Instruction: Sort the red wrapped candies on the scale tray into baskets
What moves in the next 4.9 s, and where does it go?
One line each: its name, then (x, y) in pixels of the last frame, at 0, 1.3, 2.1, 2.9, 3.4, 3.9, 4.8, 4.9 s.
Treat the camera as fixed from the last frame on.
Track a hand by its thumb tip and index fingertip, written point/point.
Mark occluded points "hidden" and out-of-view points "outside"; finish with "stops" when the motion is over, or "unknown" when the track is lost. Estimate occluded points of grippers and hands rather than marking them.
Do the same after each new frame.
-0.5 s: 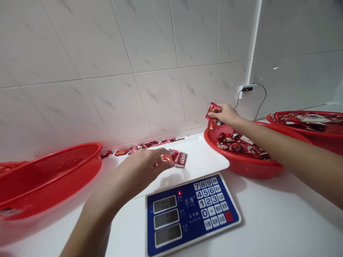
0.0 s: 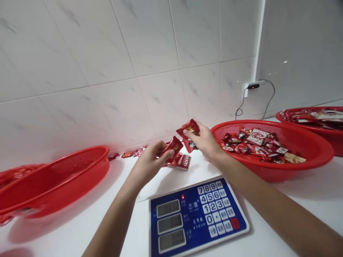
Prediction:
red candy with gold label: (173, 148) (176, 148) (166, 143) (176, 167) stops
red candy with gold label: (189, 130) (195, 142) (199, 145) (180, 142) (179, 150) (178, 153) (176, 146) (176, 145)
red and black wrapped candy: (190, 144) (200, 157) (211, 147) (197, 151) (204, 160) stops
left hand: (176, 149)/(171, 156) (177, 151)/(175, 151) (162, 147)/(161, 151) (174, 141)/(176, 153) (178, 153)/(176, 157) (176, 155)/(176, 159) (178, 148)/(178, 147) (181, 149)/(179, 150)
right hand: (181, 131)/(184, 129) (180, 148)/(179, 148) (190, 134)/(185, 139) (178, 140)/(174, 136) (177, 151)/(181, 150) (178, 149)/(182, 154) (178, 149)/(176, 148) (177, 151)/(175, 150)

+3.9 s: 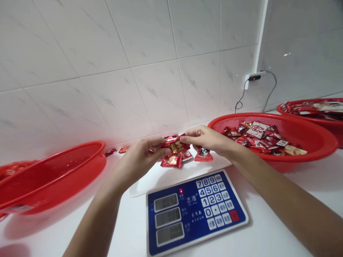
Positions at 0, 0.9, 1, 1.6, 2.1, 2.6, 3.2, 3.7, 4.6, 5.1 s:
red candy with gold label: (175, 146) (173, 139) (173, 138) (175, 141) (170, 149) hidden hidden (169, 149) stops
red and black wrapped candy: (204, 154) (206, 154) (205, 155) (204, 157) (196, 138) (188, 146) (180, 150) (176, 140) (178, 149) (173, 146)
left hand: (173, 148)/(173, 153) (175, 140)/(175, 140) (178, 141)/(177, 143) (178, 146)/(175, 151) (165, 145)/(171, 144) (180, 148)/(182, 146) (180, 152)/(176, 159) (167, 142)/(172, 144) (179, 152)/(178, 156) (171, 146)/(169, 151)
right hand: (175, 142)/(180, 147) (175, 142)/(174, 141) (174, 144)/(172, 143) (177, 147)/(180, 147) (185, 128)/(184, 127) (175, 135)/(171, 136) (179, 150)/(175, 144) (178, 134)/(175, 142) (182, 151)/(176, 143) (195, 124)/(192, 123)

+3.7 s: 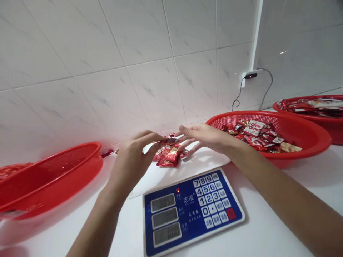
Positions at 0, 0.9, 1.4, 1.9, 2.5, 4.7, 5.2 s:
red and black wrapped candy: (171, 140) (174, 149) (169, 145) (158, 154) hidden hidden hidden
left hand: (163, 142)/(167, 144) (175, 152)/(174, 156) (167, 146)/(165, 151) (134, 140)/(134, 147) (174, 143)/(165, 127) unknown
right hand: (174, 134)/(172, 142) (178, 151)/(172, 142) (191, 123)/(188, 122) (242, 151)/(233, 145) unknown

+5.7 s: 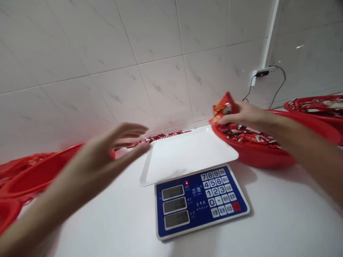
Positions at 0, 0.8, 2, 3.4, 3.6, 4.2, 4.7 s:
large red packet with gold print: (224, 109) (190, 126) (180, 130) (191, 151) stops
dark red candy with white markings: hidden (203, 139) (205, 143) (188, 133) (183, 132) (184, 137) (184, 133)
small orange-red candy with gold print: hidden (161, 131) (160, 139) (168, 140) (161, 137) (164, 141) (167, 132)
left hand: (145, 148)/(140, 135) (169, 127)/(165, 127) (180, 135)/(178, 137) (188, 138)/(181, 146) (182, 135)/(177, 144) (182, 141)/(176, 149) (179, 135)/(180, 134)
right hand: (216, 121)/(216, 114) (184, 126)/(186, 126) (184, 135)/(183, 138) (180, 141)/(177, 119) (180, 139)/(178, 129) (182, 145)/(185, 143) (184, 135)/(180, 131)

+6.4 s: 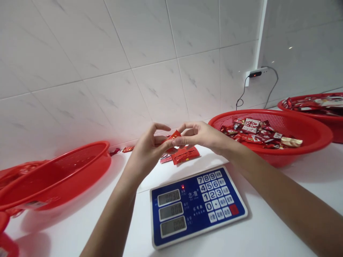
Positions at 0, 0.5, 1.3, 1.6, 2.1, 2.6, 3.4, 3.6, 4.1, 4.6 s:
small orange-red candy with gold print: (174, 137) (174, 139) (178, 134) (175, 137) (173, 139) (176, 141) (176, 149) (177, 145) (176, 137) (176, 135)
left hand: (182, 137)/(171, 133) (181, 141)/(176, 145) (177, 135)/(174, 137) (180, 137)/(172, 149) (176, 138)/(176, 146) (177, 145)/(177, 147) (176, 151)/(180, 151) (179, 146)/(176, 151) (177, 137)/(172, 147) (176, 133)/(172, 147)
right hand: (171, 146)/(174, 139) (175, 139)/(180, 139) (174, 138)/(180, 144) (172, 141)/(179, 146) (176, 143)/(177, 149) (177, 147)/(180, 149) (177, 154)/(180, 152) (174, 151)/(177, 150) (170, 142)/(174, 144) (168, 136)/(182, 143)

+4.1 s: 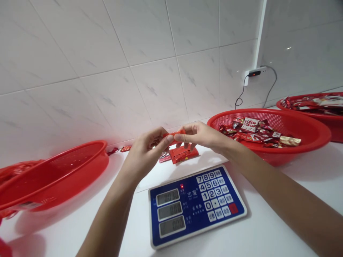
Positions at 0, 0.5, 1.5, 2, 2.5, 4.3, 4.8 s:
small orange-red candy with gold print: (175, 136) (175, 134) (175, 126) (172, 132) (164, 129) (165, 156) (165, 165)
left hand: (176, 137)/(170, 147) (175, 132)/(170, 146) (177, 127)/(172, 154) (174, 127)/(173, 147) (168, 122)/(165, 143) (163, 155)/(160, 163) (160, 144)/(158, 150)
right hand: (168, 141)/(172, 143) (167, 135)/(181, 142) (171, 127)/(182, 142) (163, 137)/(170, 146) (162, 132)/(169, 138) unknown

